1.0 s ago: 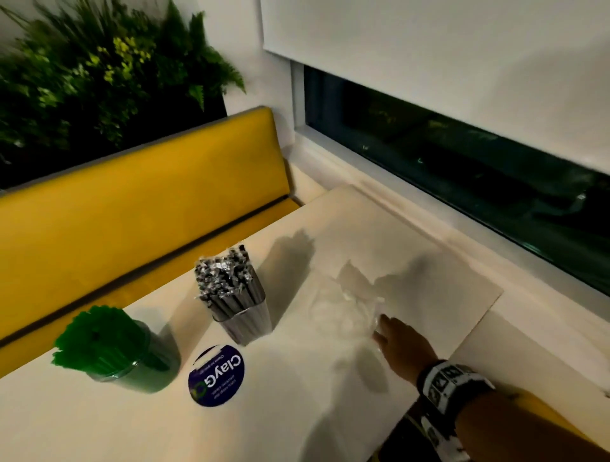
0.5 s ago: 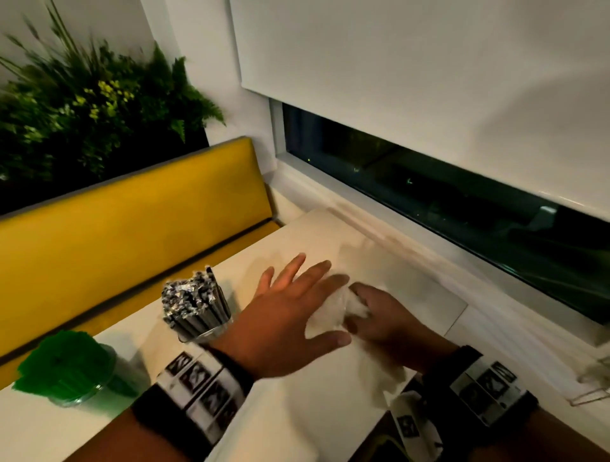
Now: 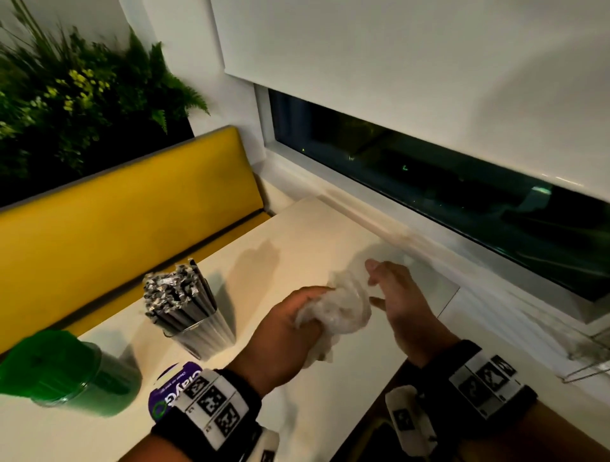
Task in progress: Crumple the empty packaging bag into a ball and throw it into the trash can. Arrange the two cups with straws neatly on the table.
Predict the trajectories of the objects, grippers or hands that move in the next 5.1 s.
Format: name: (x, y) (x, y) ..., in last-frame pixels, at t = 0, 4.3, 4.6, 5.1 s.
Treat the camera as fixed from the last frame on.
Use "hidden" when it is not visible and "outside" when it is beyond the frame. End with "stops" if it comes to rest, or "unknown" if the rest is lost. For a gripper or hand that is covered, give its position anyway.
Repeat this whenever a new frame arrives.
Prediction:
clear cup of green straws: (71, 375) (71, 375) (73, 370) (92, 308)
clear cup of wrapped black straws: (189, 312) (189, 312) (180, 307) (184, 257)

